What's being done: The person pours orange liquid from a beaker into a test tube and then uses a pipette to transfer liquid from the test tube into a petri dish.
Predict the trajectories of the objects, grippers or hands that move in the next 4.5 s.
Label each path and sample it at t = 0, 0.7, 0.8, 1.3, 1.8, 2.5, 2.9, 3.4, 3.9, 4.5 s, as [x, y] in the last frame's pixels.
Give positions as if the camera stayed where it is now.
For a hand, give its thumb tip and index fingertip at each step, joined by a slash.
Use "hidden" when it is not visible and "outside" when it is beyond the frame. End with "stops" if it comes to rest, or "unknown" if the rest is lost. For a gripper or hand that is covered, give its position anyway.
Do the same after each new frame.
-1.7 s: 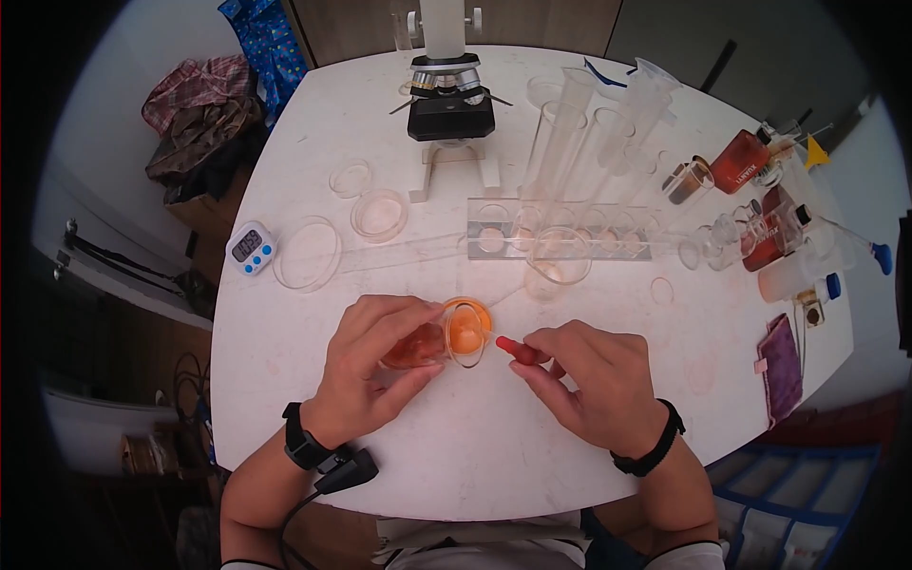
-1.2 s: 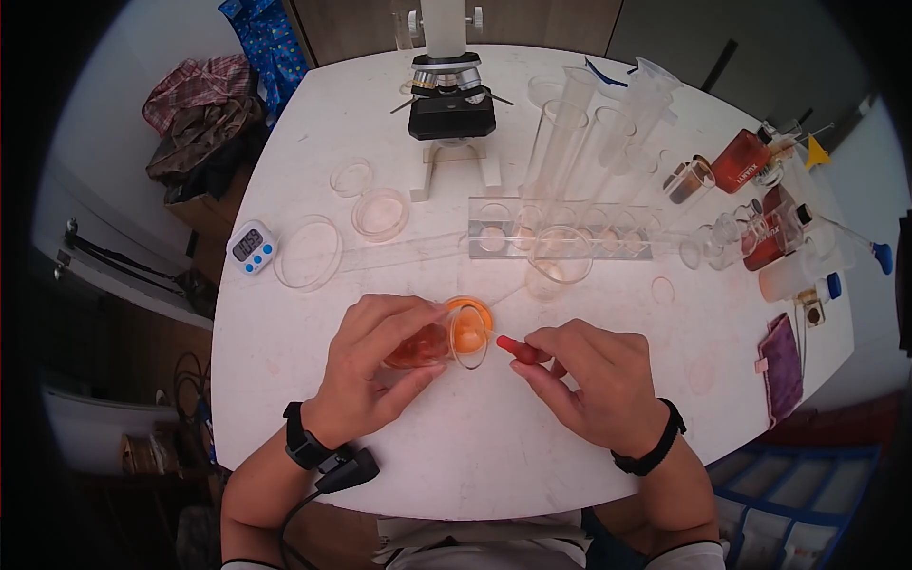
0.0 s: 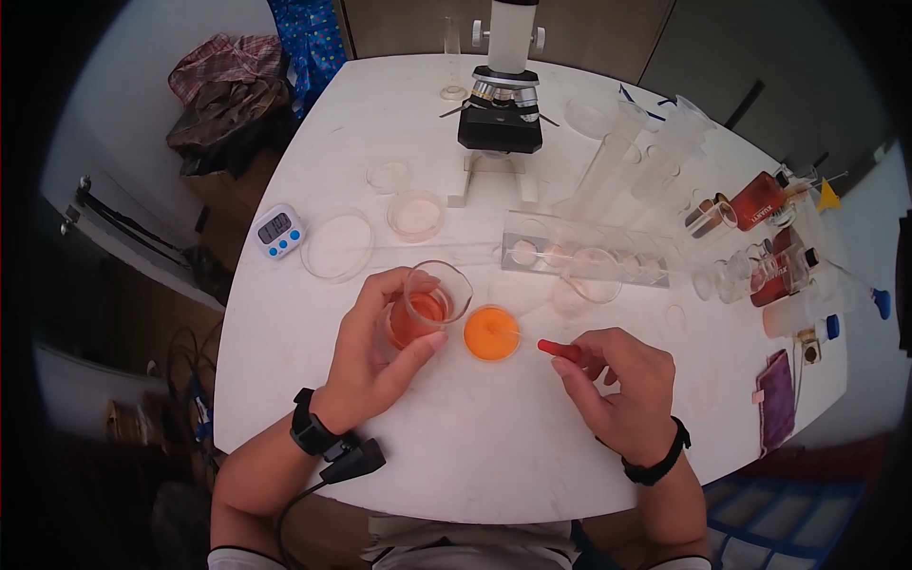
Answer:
small glass beaker of red-orange liquid: [426, 308] [412, 307] [412, 307] [411, 308] [413, 309] [415, 310] [416, 312] [413, 309] [424, 318] [440, 327]
glass dropper pipette with red bulb: [539, 343] [546, 340] [548, 341] [561, 328] [558, 327] [556, 325] [553, 326] [542, 336] stops
left hand: [439, 343]/[425, 281] [429, 339]/[422, 290] [429, 340]/[423, 292] [427, 346]/[422, 293] [429, 352]/[412, 280] [430, 355]/[413, 277] [429, 356]/[414, 279] [426, 349]/[415, 286] [436, 355]/[428, 300] [456, 364]/[447, 312]
right hand: [556, 363]/[575, 353] [572, 354]/[591, 355] [573, 354]/[592, 356] [593, 338]/[609, 340] [595, 328]/[604, 333] [587, 328]/[600, 330] [582, 330]/[591, 327] [571, 344]/[585, 340] [574, 353]/[590, 353] [574, 351]/[593, 352]

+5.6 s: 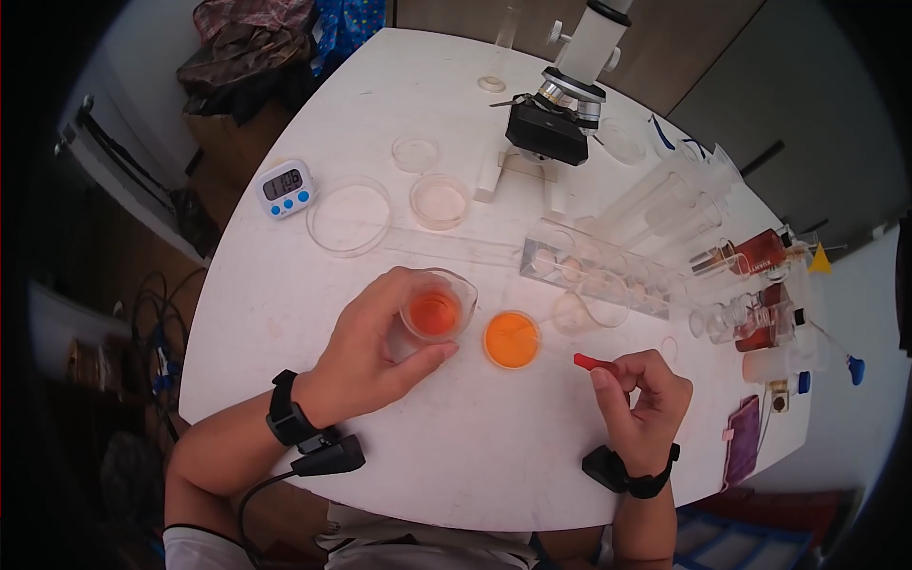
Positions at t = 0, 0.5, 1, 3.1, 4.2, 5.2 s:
glass dropper pipette with red bulb: [569, 356] [566, 354] [568, 355] [550, 353] [580, 350] [642, 325]
right hand: [593, 371]/[610, 377] [596, 367]/[607, 374] [596, 366]/[608, 380] [572, 364]/[584, 372] [613, 366]/[625, 369] [675, 344]/[680, 358]

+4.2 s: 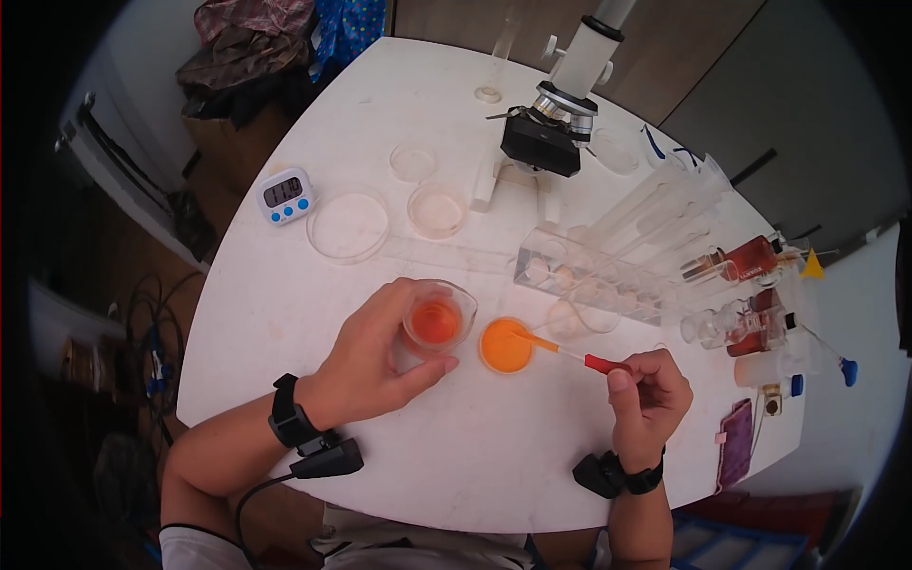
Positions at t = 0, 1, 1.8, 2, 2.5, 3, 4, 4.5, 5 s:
glass dropper pipette with red bulb: [573, 355] [633, 331] [635, 329] [632, 325] [636, 328] [582, 358] [549, 358] stops
right hand: [604, 371]/[616, 373] [665, 349]/[670, 362] [670, 348]/[671, 362] [669, 348]/[669, 359] [670, 348]/[671, 359] [616, 373]/[629, 379] [575, 367]/[584, 377] [569, 369]/[579, 378] [568, 373]/[581, 376]

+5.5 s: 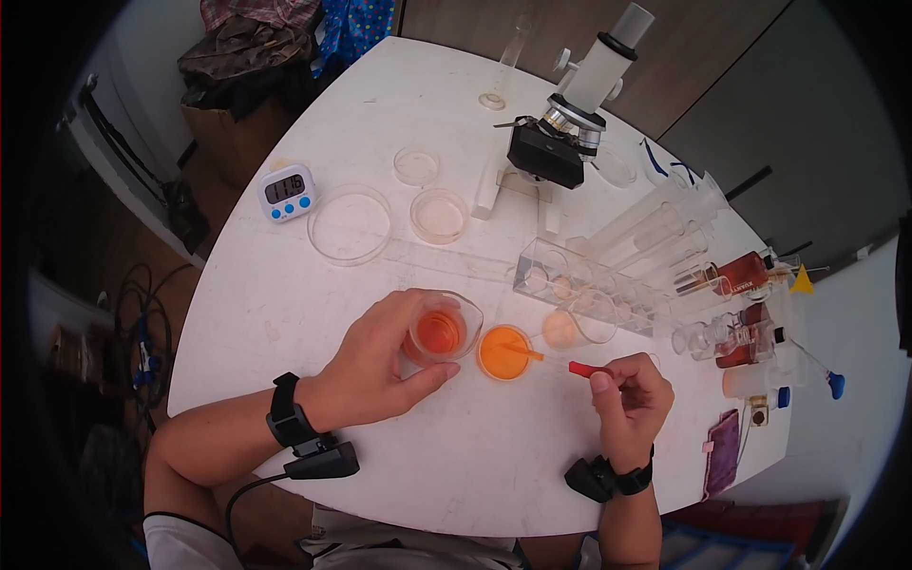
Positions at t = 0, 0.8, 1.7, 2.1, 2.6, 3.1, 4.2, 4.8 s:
glass dropper pipette with red bulb: [559, 362] [630, 338] [629, 336] [629, 335] [632, 339] [578, 363] [553, 366] [552, 369]
right hand: [591, 375]/[601, 380] [666, 355]/[669, 367] unknown

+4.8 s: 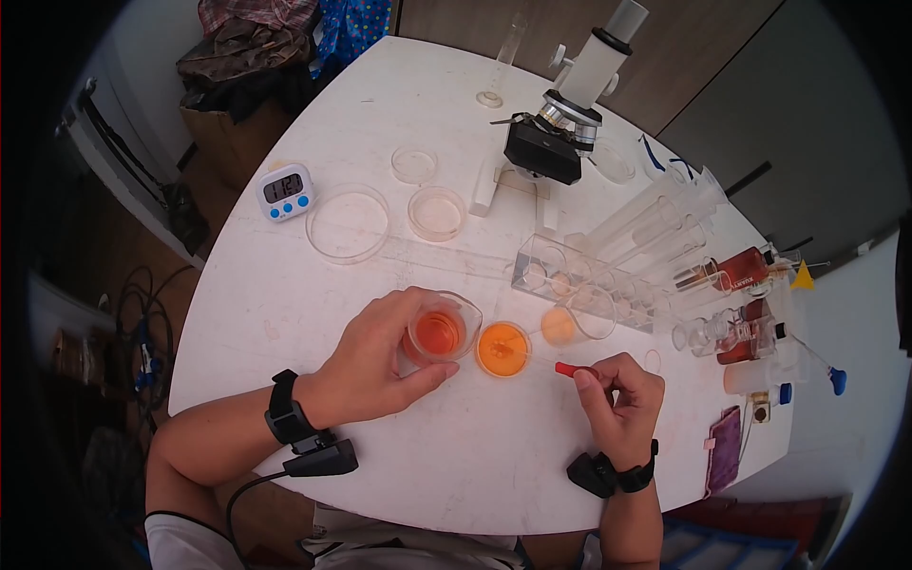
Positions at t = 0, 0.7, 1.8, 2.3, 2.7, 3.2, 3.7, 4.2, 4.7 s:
glass dropper pipette with red bulb: [550, 365] [572, 357] [642, 335] [632, 333] [629, 329] [640, 342] [563, 355] [555, 357] [556, 359]
right hand: [577, 372]/[586, 383] [603, 371]/[613, 376] [676, 352]/[672, 368] [667, 350]/[664, 364] [663, 349]/[662, 362] [674, 361]/[671, 373] [592, 369]/[600, 380] [583, 368]/[590, 378] [583, 371]/[595, 378]

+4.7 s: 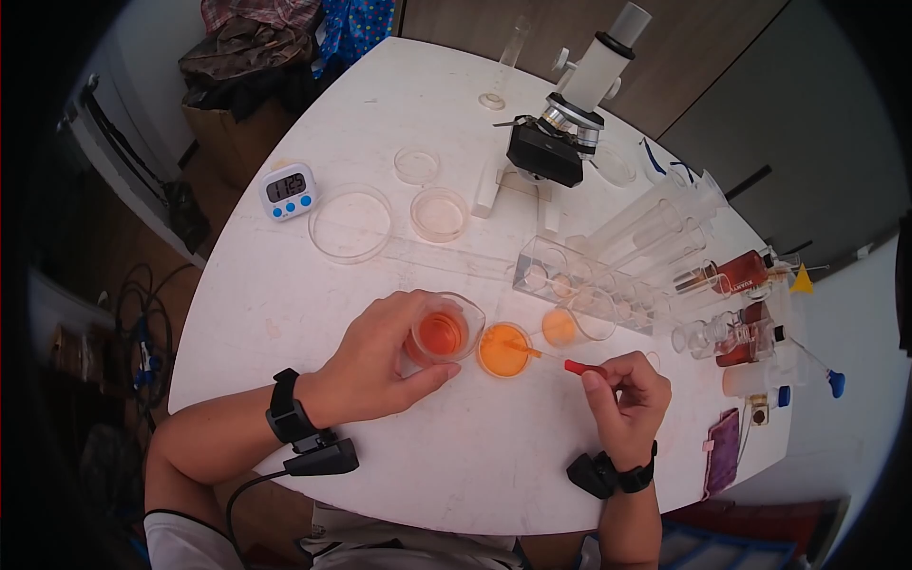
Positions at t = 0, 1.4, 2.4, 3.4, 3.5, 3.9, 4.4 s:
glass dropper pipette with red bulb: [557, 361] [639, 340] [641, 339] [567, 364] [561, 363] [552, 368] [550, 368]
right hand: [584, 372]/[596, 379] [680, 351]/[672, 371] [683, 358]/[671, 372] [599, 373]/[603, 383] [591, 374]/[597, 384] [578, 375]/[587, 385] [571, 381]/[589, 387]

